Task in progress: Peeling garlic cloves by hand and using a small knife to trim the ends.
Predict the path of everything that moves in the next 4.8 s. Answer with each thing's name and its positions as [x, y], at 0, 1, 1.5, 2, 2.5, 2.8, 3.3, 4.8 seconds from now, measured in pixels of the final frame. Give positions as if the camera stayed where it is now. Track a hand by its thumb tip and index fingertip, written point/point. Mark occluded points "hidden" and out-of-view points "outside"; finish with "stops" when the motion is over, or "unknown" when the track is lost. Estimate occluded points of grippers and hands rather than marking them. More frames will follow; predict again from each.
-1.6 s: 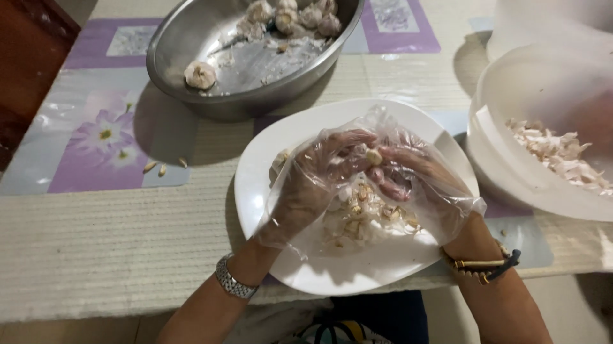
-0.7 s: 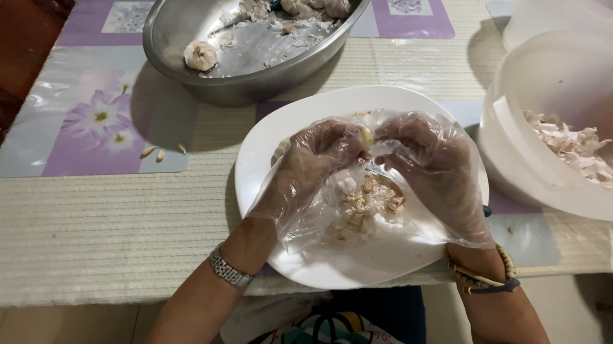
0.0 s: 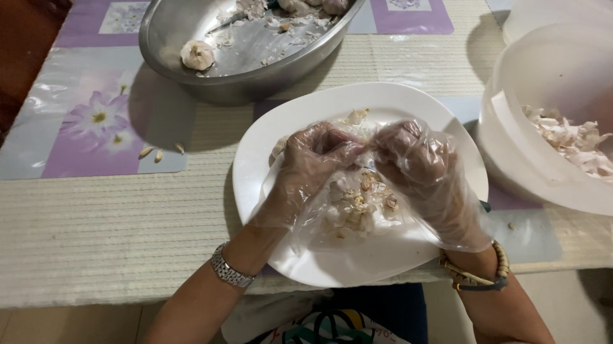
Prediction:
plump pale yellow garlic clove: [368, 146] [368, 151] [366, 146] [370, 144] [373, 146] [367, 144] [367, 141] [358, 136]
left hand: [288, 142]/[360, 151] [366, 155]/[366, 142] [374, 156]/[363, 133] [375, 157]/[365, 134] [365, 156]/[362, 130] [364, 156]/[360, 134] [368, 151]/[361, 130] [346, 141]/[357, 141]
right hand: [383, 161]/[387, 149] [388, 155]/[378, 146] [371, 155]/[378, 151] [371, 155]/[375, 152] [388, 152]/[382, 143] [398, 140]/[397, 133] [375, 151]/[383, 143] [381, 152]/[383, 136]

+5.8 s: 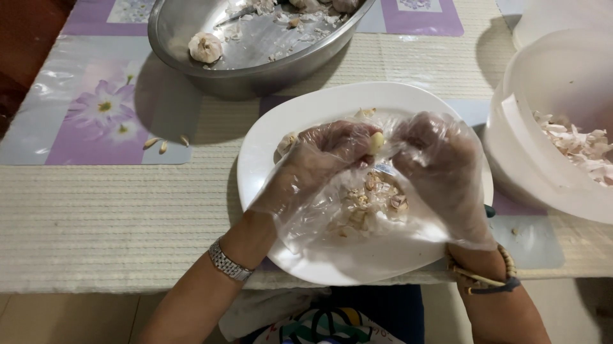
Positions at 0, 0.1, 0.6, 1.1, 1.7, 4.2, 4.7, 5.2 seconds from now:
plump pale yellow garlic clove: [376, 142] [375, 146] [373, 152] [367, 147] [377, 159] hidden hidden hidden
small knife with dark green handle: [429, 186] [429, 186] [429, 186] [429, 186] [429, 186] [429, 186] [414, 173] [402, 162]
left hand: [356, 161]/[367, 146] [364, 147]/[374, 134] [361, 146]/[371, 142] [370, 134]/[368, 129] [375, 151]/[386, 136] [336, 213]/[358, 189] [339, 157]/[360, 161] [357, 132]/[362, 115]
right hand: [390, 144]/[393, 135] [395, 142]/[396, 128] [394, 158]/[386, 149] [385, 168]/[398, 158] [387, 152]/[393, 138] [403, 125]/[396, 118] [372, 175]/[373, 151] [395, 172]/[390, 166]

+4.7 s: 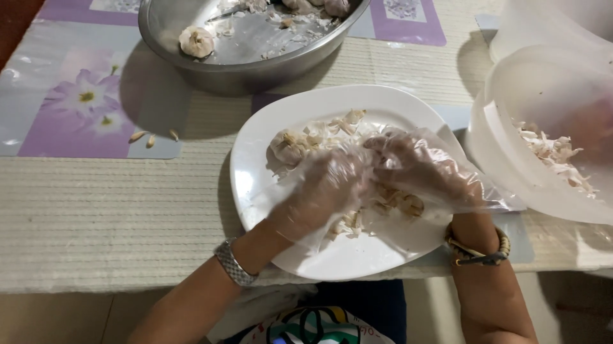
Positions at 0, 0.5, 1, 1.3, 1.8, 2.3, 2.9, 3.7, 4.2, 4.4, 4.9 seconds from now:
small knife with dark green handle: [406, 172] [394, 160] [410, 122] [375, 140] [377, 147] [387, 153] [380, 152] [394, 144] [388, 149] [385, 150] [390, 146]
small garlic clove: hidden [353, 135] [352, 129] [351, 129] [360, 135] [361, 135] [362, 138] [376, 136] [368, 138] [364, 136] [370, 136]
left hand: [335, 153]/[355, 158] [355, 128]/[360, 112] [340, 119]/[346, 120] [347, 122]/[349, 128] [367, 126]/[367, 119] [350, 128]/[361, 124] [356, 127]/[361, 118] [372, 134]/[375, 125] [360, 125]/[364, 118] [362, 129]/[359, 121] [357, 140]/[356, 132]
right hand: [365, 172]/[366, 150] [387, 169]/[382, 164] [421, 128]/[397, 108] [387, 146]/[380, 148] [377, 153]/[376, 166] [389, 147]/[370, 112] [376, 155]/[368, 159] [396, 142]/[388, 158] [385, 155]/[374, 155] [380, 158]/[370, 146] [392, 153]/[383, 128]

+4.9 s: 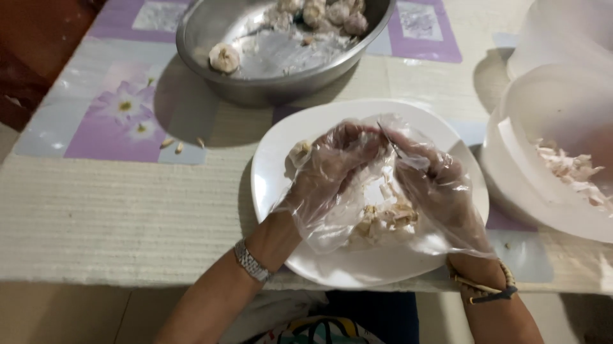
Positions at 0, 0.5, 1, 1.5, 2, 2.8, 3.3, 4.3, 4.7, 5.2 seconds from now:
small knife with dark green handle: [401, 159] [401, 155] [397, 163] [401, 160] [407, 163] [419, 156] [398, 162] [390, 158] [400, 156] [395, 160]
small garlic clove: [383, 149] [384, 147] [383, 154] [383, 153] [388, 155] [388, 148] [369, 136] [373, 144] [381, 144] [380, 144]
left hand: [370, 152]/[369, 146] [378, 143]/[384, 132] [338, 145]/[369, 133] [383, 147]/[379, 138] [384, 149]/[387, 137] [388, 173]/[393, 148] [366, 140]/[372, 126] [373, 141]/[373, 123] stops
right hand: [403, 166]/[396, 142] [403, 170]/[386, 155] [399, 176]/[393, 148] [403, 170]/[396, 144] [410, 170]/[397, 139] [428, 159]/[408, 129] [399, 174]/[394, 175] [393, 171]/[388, 141] [409, 164]/[391, 132] [393, 169]/[381, 165]

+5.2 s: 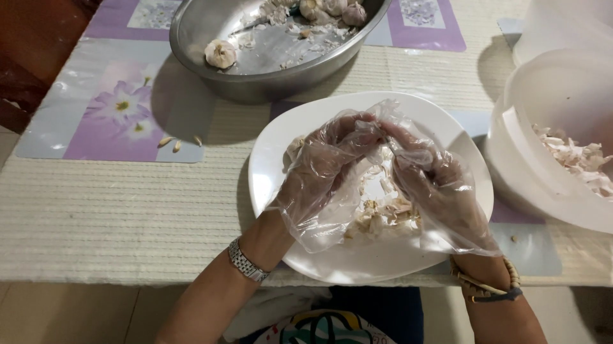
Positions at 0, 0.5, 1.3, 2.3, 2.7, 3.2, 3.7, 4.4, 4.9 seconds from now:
small knife with dark green handle: [395, 153] [394, 155] [406, 149] [403, 145] [405, 156] [409, 170] [419, 178] [432, 189] [432, 189]
small garlic clove: [379, 137] [380, 139] [384, 136] [380, 135] [374, 146] [375, 153] [364, 149] [372, 156] [378, 165]
left hand: [372, 135]/[374, 116] [380, 136]/[377, 121] [364, 136]/[376, 123] [373, 152]/[372, 138] [373, 148]/[373, 136] [358, 149]/[365, 140] [361, 152]/[363, 144] [362, 153]/[368, 147] [376, 163]/[377, 146]
right hand: [393, 162]/[381, 158] [396, 165]/[387, 132] [415, 161]/[400, 125] [403, 156]/[392, 124] [403, 145]/[393, 119] [389, 188]/[373, 143] [405, 144]/[387, 130] [379, 166]/[387, 164] [390, 165]/[391, 167]

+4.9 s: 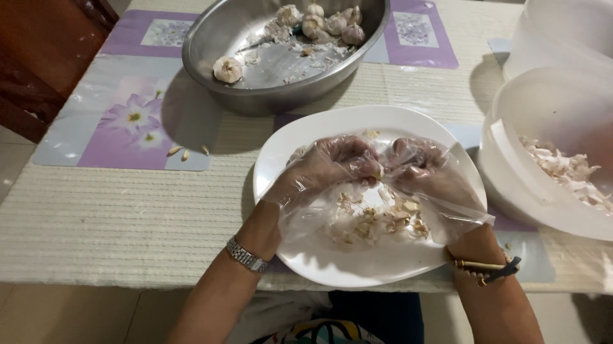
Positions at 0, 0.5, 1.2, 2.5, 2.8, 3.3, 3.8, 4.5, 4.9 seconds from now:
small garlic clove: [378, 171] [380, 153] [367, 145] [372, 150] [372, 151] [376, 155] [369, 147] [377, 159] [372, 157]
left hand: [376, 169]/[377, 153] [381, 156]/[376, 145] [356, 149]/[370, 148] [360, 150]/[365, 145] [356, 170]/[358, 176] [373, 149]/[382, 152] [353, 151]/[370, 141] [382, 160]/[379, 151] [372, 154]/[373, 145]
right hand: [389, 171]/[390, 173] [383, 160]/[379, 165] [394, 153]/[392, 154] [388, 162]/[388, 158] [381, 163]/[382, 157] [388, 163]/[386, 162] [383, 165]/[382, 153] [373, 172]/[382, 171] [378, 169]/[393, 183]

